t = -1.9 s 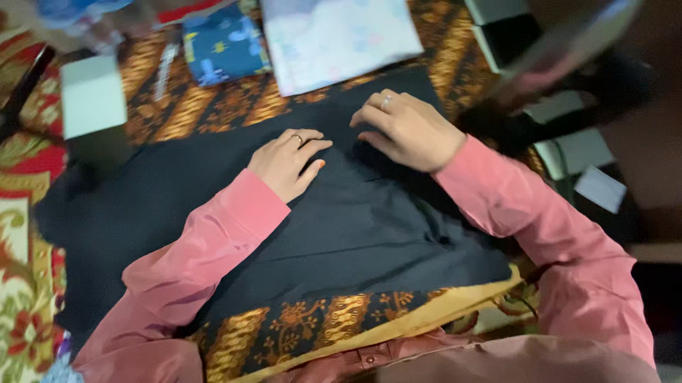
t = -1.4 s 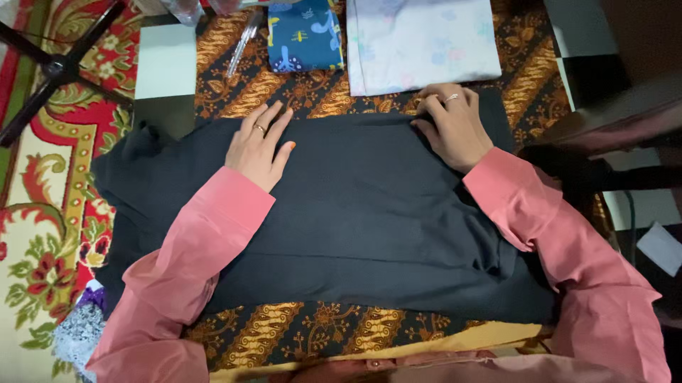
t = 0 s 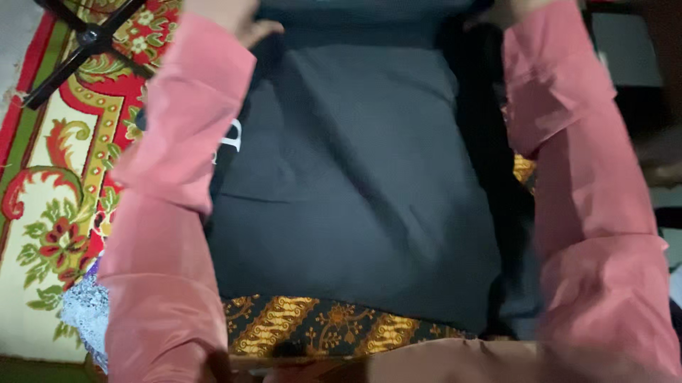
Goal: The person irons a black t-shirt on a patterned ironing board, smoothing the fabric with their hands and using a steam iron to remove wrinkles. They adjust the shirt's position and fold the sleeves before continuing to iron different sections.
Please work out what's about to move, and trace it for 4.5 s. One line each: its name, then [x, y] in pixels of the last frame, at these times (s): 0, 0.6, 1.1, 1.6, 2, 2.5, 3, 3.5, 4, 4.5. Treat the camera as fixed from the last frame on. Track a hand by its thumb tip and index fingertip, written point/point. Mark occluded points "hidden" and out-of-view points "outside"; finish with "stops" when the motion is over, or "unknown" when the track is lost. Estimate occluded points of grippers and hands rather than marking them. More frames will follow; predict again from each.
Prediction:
black t-shirt with white lettering: [341, 165] [347, 169] [339, 164] [335, 164] [342, 162] [340, 158] [326, 118] [333, 106] [322, 106] [337, 180]
left hand: [269, 35]/[253, 12] [313, 55]/[317, 21] [379, 275]/[390, 241] [388, 280]/[392, 265] [382, 268]/[381, 256] [275, 236]/[280, 228] [210, 183]/[225, 176] [223, 99]/[236, 94] [235, 110]/[228, 106] [300, 207]/[308, 175]

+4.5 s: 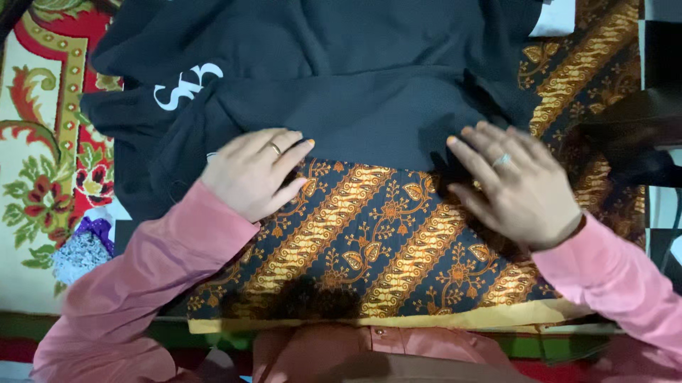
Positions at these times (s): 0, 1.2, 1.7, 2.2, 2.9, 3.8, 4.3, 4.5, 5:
black t-shirt with white lettering: [314, 80] [314, 80] [314, 80] [314, 80] [331, 126] [334, 126] [353, 128] [359, 125] [363, 135]
left hand: [298, 173]/[304, 137] [197, 204]/[226, 163] [278, 251]/[308, 205] [461, 219]/[480, 176] [467, 219]/[493, 169] [495, 70]/[497, 48] unknown
right hand: [456, 180]/[455, 134] [589, 214]/[549, 188] [541, 252]/[511, 219] [499, 194]/[502, 153] [535, 116]/[533, 79] [526, 140]/[538, 98] [541, 149]/[567, 79] [554, 142]/[576, 81] [488, 192]/[520, 141]

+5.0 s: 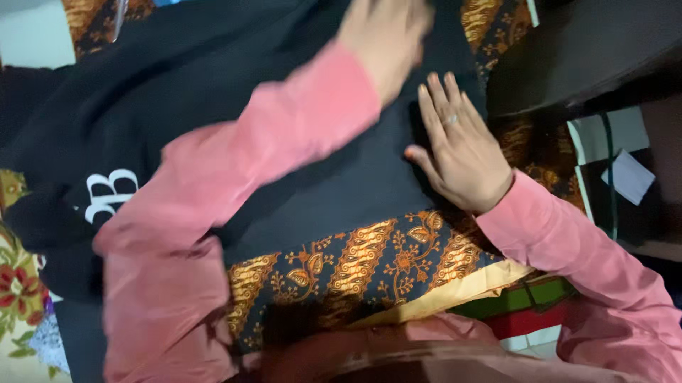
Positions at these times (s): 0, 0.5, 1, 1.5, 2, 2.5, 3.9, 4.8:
black t-shirt with white lettering: [234, 112] [234, 112] [234, 112] [234, 112] [202, 219] [179, 222] [217, 191] [217, 191]
left hand: [405, 84]/[412, 31] [395, 191]/[405, 125] [396, 204]/[413, 146] [318, 238]/[312, 188] [202, 296]/[186, 277] [49, 361]/[32, 324] [40, 178]/outside [280, 69]/[293, 53]
right hand: [412, 150]/[428, 88] [417, 186]/[436, 118] [440, 194]/[461, 131] [316, 222]/[288, 171] [202, 279]/[159, 272] [142, 287]/[147, 259] [234, 204]/[229, 180] unknown

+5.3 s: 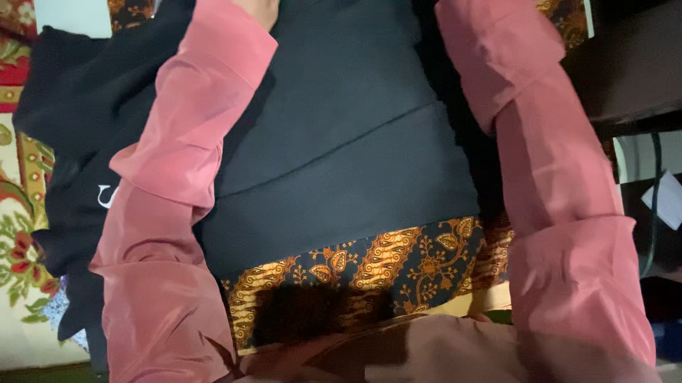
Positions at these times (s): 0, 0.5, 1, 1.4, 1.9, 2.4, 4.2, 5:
black t-shirt with white lettering: [277, 133] [293, 141] [290, 155] [293, 148] [281, 146] [281, 146] [283, 166] [254, 170]
right hand: [468, 31]/[466, 14] [515, 55]/[511, 44] [516, 117]/[513, 116] [532, 160]/[512, 153] [420, 136]/[429, 70] [416, 136]/[450, 71] [239, 192]/[191, 178] [218, 225]/[183, 198]

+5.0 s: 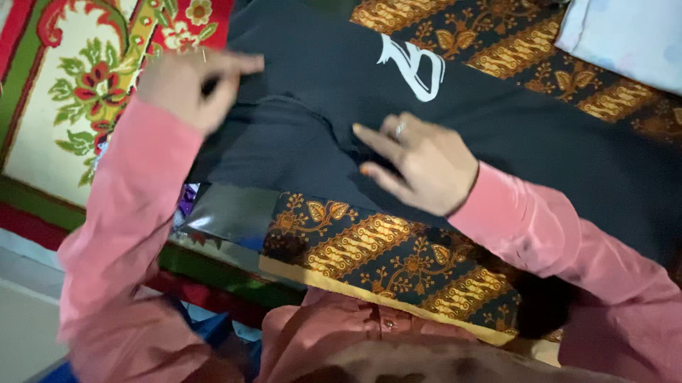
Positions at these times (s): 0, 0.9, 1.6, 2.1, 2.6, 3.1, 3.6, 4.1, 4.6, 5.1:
black t-shirt with white lettering: [448, 138] [459, 135] [459, 135] [459, 135] [459, 135] [425, 132] [439, 123] [484, 114] [510, 121] [537, 124]
left hand: [228, 74]/[253, 59] [353, 89]/[368, 38] [463, 194]/[499, 158] [498, 222]/[511, 206] [604, 217]/[629, 205] [624, 187]/[648, 143] [657, 182]/outside [672, 179]/outside [658, 172]/outside outside
right hand: [369, 165]/[358, 126] [364, 169]/[378, 93] [549, 247]/[572, 206] [622, 292]/[624, 263] outside outside outside outside [645, 244]/outside [676, 258]/[673, 254]

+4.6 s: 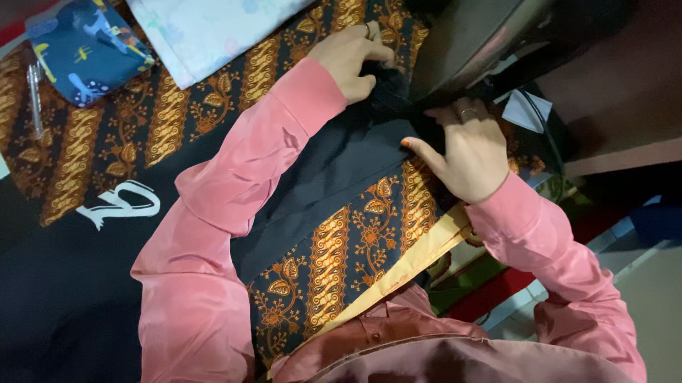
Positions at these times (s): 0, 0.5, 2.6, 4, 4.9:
black t-shirt with white lettering: [186, 223] [186, 224] [206, 203] stops
black clothes iron: [511, 43] [511, 43] [437, 62] [444, 101] [430, 89]
left hand: [367, 79]/[384, 66] [376, 59]/[388, 45] [387, 137]/[369, 74] unknown
right hand: [407, 142]/[431, 111] [425, 137]/[430, 126] [497, 45]/[518, 13] [425, 95]/[475, 72] [444, 59]/[446, 12]

